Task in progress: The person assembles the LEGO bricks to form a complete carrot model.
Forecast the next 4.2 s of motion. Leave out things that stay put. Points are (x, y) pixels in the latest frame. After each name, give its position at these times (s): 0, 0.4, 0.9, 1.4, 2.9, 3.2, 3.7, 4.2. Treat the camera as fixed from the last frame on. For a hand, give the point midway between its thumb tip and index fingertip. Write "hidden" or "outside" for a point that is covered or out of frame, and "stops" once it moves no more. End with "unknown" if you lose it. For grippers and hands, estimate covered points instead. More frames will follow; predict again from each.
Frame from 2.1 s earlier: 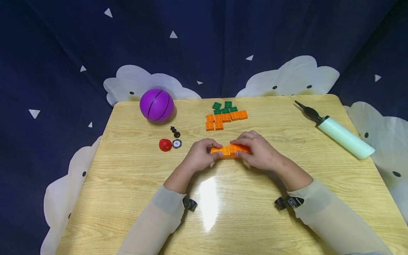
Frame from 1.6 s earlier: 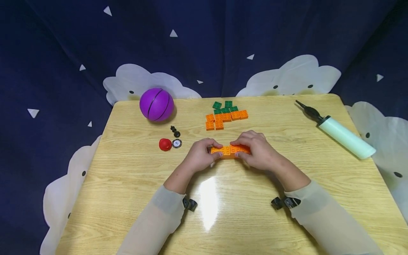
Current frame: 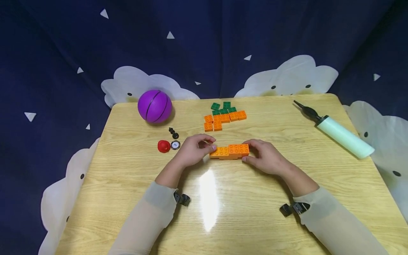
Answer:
small orange LEGO brick: (208, 127) (208, 127) (208, 127) (209, 127) (207, 138) (208, 141) (211, 147) (213, 151)
left hand: (217, 144) (212, 136) (209, 130) (211, 127) (209, 138) (211, 141) (214, 147) (216, 151)

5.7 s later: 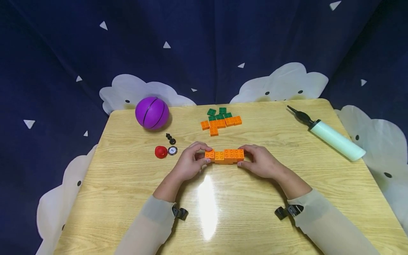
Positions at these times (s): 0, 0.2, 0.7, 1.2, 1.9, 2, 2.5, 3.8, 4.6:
left hand: (213, 155) (213, 156) (213, 155) (213, 149) (214, 138) (214, 136) (214, 132) (215, 134) (211, 136)

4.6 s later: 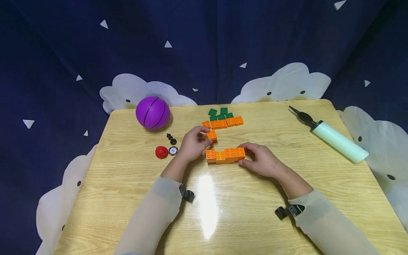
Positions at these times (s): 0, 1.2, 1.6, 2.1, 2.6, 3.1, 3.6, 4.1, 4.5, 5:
small orange LEGO brick: (212, 135) (218, 145) (220, 150) (220, 152) (220, 153) (220, 152) (220, 152) (220, 152) (220, 152) hidden
left hand: (212, 137) (218, 146) (220, 151) (220, 153) (221, 155) (224, 153) (224, 154) (224, 154) (224, 153) (221, 149)

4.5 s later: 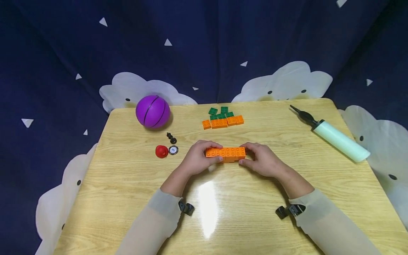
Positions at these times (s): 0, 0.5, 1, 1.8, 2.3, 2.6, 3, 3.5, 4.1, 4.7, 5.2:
small orange LEGO brick: (207, 125) (207, 125) (207, 125) (207, 125) (207, 125) (206, 124) (206, 124) (205, 126) (204, 128) (204, 130) (205, 134)
left hand: (224, 153) (221, 149) (216, 138) (208, 127) (210, 125) (209, 124) (208, 125) (207, 126) (206, 128) (207, 131) (208, 134)

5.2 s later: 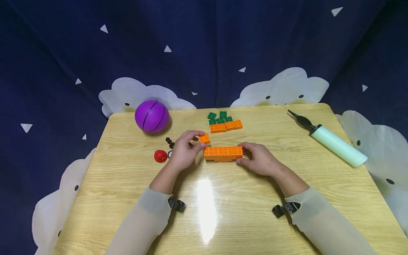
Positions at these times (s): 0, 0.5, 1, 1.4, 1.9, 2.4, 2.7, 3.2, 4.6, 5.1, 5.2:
small orange LEGO brick: (204, 139) (209, 145) (212, 148) stops
left hand: (207, 139) (212, 145) (214, 149) (215, 150) (217, 149) (217, 149) (217, 149) (217, 149) (214, 131) stops

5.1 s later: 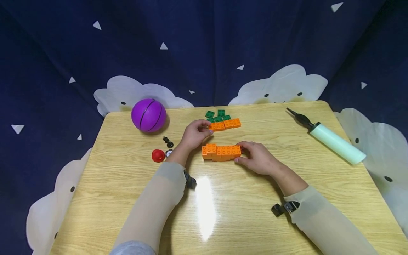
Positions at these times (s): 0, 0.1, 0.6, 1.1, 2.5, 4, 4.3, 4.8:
small orange LEGO brick: (212, 127) (212, 127) (213, 127) (211, 128) (211, 130) (220, 143) (220, 146) (221, 149)
left hand: (213, 128) (214, 128) (214, 127) (213, 128) (212, 129) (222, 143) (223, 146) (223, 149)

